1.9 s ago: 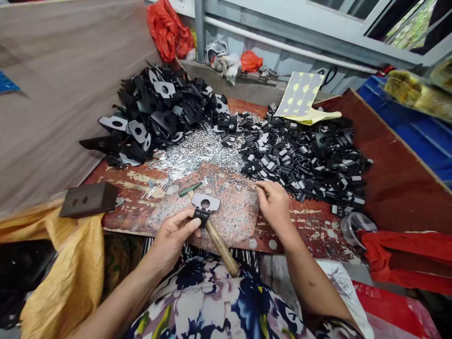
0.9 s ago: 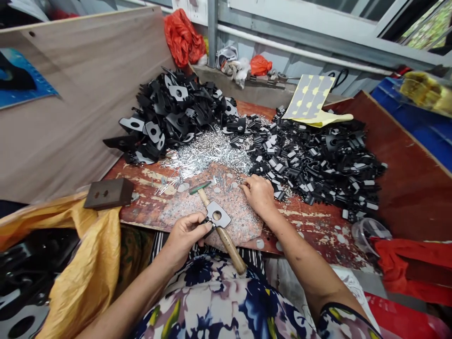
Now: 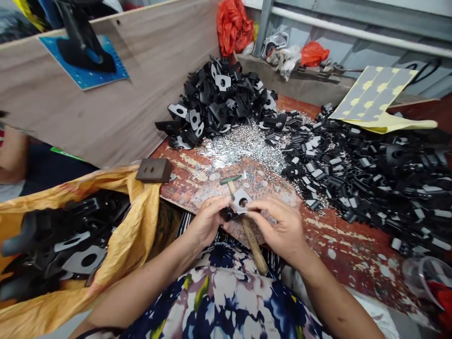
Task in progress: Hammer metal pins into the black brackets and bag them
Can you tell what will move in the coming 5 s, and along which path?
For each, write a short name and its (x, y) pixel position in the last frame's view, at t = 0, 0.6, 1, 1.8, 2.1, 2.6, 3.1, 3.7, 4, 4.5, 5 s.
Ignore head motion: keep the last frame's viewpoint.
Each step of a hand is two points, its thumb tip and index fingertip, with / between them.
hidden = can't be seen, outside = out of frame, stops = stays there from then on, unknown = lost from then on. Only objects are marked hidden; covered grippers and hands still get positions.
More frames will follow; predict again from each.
green-headed hammer with wooden handle: (246, 226) (246, 226) (246, 226) (253, 208) (236, 211) (244, 206) (260, 215) stops
black bracket with grey pad: (238, 204) (237, 199) (210, 222) (198, 207) (197, 207) hidden hidden hidden hidden hidden hidden
black bracket with grey pad: hidden hidden hidden hidden hidden hidden (280, 119) (238, 211) (236, 215) (240, 215) (247, 207)
small black hinge clip: hidden hidden hidden hidden hidden hidden hidden hidden hidden (294, 181) (277, 193)
left hand: (231, 197)/(233, 208) (233, 198)/(228, 208) (214, 233)/(205, 222) (195, 201)/(201, 212) (194, 202)/(201, 213) unknown
right hand: (255, 209)/(248, 209) (228, 218)/(223, 218) (221, 229)/(212, 228) (258, 217)/(248, 195) (247, 218)/(238, 197) (249, 211)/(245, 202) (283, 122)/(280, 110) (251, 220)/(241, 218) (312, 178)/(299, 165) (297, 181)/(291, 178) (281, 200)/(272, 191)

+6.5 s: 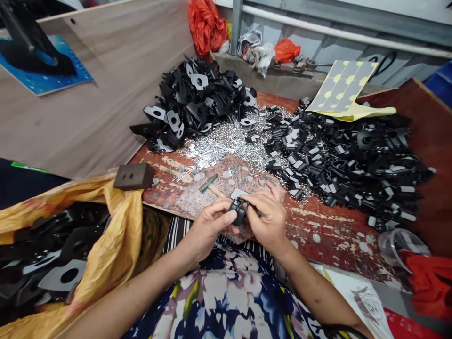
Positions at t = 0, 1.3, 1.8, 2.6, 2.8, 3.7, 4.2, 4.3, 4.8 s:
green-headed hammer with wooden handle: (234, 205) (234, 205) (234, 205) (234, 205) (234, 205) (234, 205) (238, 207) (236, 207) (225, 217)
black bracket with grey pad: (239, 205) (235, 206) (238, 207) (219, 200) (219, 200) (205, 211) (182, 209) stops
small black hinge clip: (242, 206) (233, 209) (233, 210) hidden hidden hidden hidden hidden hidden
left hand: (238, 214)/(239, 217) (236, 213)/(232, 214) (238, 213)/(225, 224) (207, 197)/(212, 207) (213, 197)/(216, 205) (210, 224)/(197, 214) (181, 207)/(188, 209) (184, 206)/(193, 209) (177, 206)/(186, 217)
right hand: (247, 203)/(236, 201) (265, 177)/(262, 180) (264, 178)/(256, 177) (255, 197)/(235, 195) (232, 208)/(218, 210) (212, 219)/(207, 221) (236, 207)/(239, 205) (236, 209)/(241, 208) (232, 221)/(217, 204)

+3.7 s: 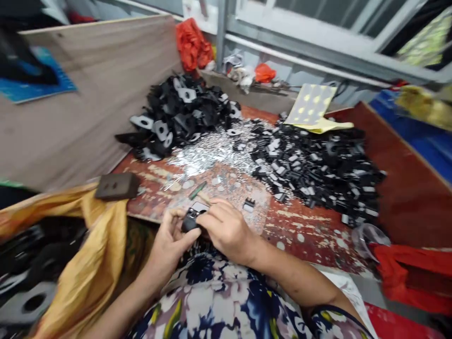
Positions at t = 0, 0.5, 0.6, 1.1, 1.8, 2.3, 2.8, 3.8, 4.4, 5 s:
green-headed hammer with wooden handle: (222, 213) (225, 212) (224, 213) (214, 222) (234, 208) hidden hidden (229, 203) stops
black bracket with grey pad: (194, 217) (170, 218) (172, 218) (170, 219) (16, 263) hidden hidden hidden hidden hidden
black bracket with grey pad: hidden hidden hidden hidden hidden hidden (172, 186) (223, 208) (221, 209) (218, 211)
small black hinge clip: (249, 205) (249, 205) (249, 205) (249, 205) (249, 205) (249, 205) (249, 205) (230, 202) (221, 212) (215, 215)
left hand: (199, 229)/(185, 220) (168, 215)/(176, 217) (171, 214)/(180, 217) (164, 214)/(173, 226) outside (116, 243)/(118, 260) (173, 209)/(168, 193) (221, 213)/(220, 217) (221, 214)/(221, 218) (216, 217)/(213, 222)
right hand: (201, 223)/(196, 226) (224, 213)/(227, 211) (225, 215)/(229, 214) (221, 226)/(206, 209) (229, 209)/(218, 196) (170, 162)/(163, 157) (175, 192)/(169, 189) (235, 200)/(227, 198) (227, 215)/(217, 212) (252, 180)/(249, 183)

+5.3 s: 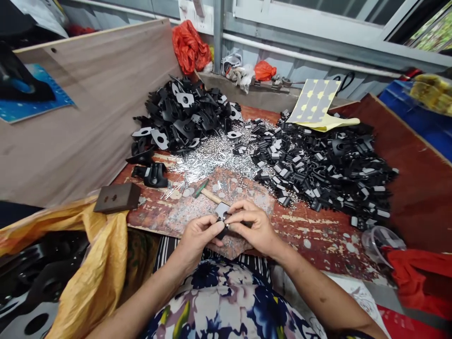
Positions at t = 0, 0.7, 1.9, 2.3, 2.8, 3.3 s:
green-headed hammer with wooden handle: (232, 209) (232, 209) (232, 209) (232, 209) (232, 213) (232, 219)
black bracket with grey pad: (222, 218) (207, 221) (200, 211) (185, 231) (175, 226) (174, 228)
left hand: (225, 225)/(218, 233) (203, 226)/(196, 236) (195, 213)/(196, 221) (189, 246)/(179, 240) (173, 224)/(182, 222) (168, 222)/(178, 232)
right hand: (230, 224)/(227, 223) (230, 185)/(229, 189) (201, 228)/(196, 230) (194, 239)/(192, 245) (235, 215)/(240, 214) (241, 227)/(229, 208)

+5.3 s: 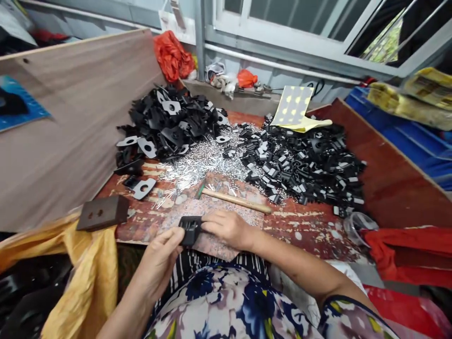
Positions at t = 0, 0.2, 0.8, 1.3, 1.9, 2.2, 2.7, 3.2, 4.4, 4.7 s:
plain black bracket: (190, 229) (202, 225) (207, 228) (209, 231) (212, 235) (225, 225) (216, 225) (201, 221) stops
small black hinge clip: hidden (251, 179) (245, 200) (236, 216) (235, 217) (228, 223) (216, 228) (199, 225) stops
left hand: (186, 229)/(188, 232) (199, 227)/(201, 231) (200, 231)/(202, 230) unknown

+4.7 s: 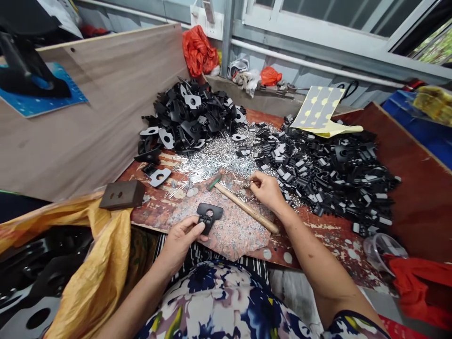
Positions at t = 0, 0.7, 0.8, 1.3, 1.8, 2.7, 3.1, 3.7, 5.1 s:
plain black bracket: (208, 216) (210, 217) (210, 217) (222, 219) (215, 219) (204, 217) (199, 221) (179, 228) (183, 232)
left hand: (208, 225)/(208, 227) (208, 225)/(206, 228) (209, 225)/(206, 229) (224, 239)/(218, 244) (211, 221)/(203, 232) (198, 215)/(199, 222) (192, 228)/(190, 233) (177, 225)/(184, 229) (177, 225)/(184, 228)
right hand: (253, 184)/(246, 183) (263, 196)/(257, 197) (258, 191)/(251, 193) (228, 242)/(230, 230) (240, 182)/(236, 184) (207, 226)/(200, 230) (191, 241)/(186, 243) (254, 218)/(254, 211) (218, 244)/(200, 230)

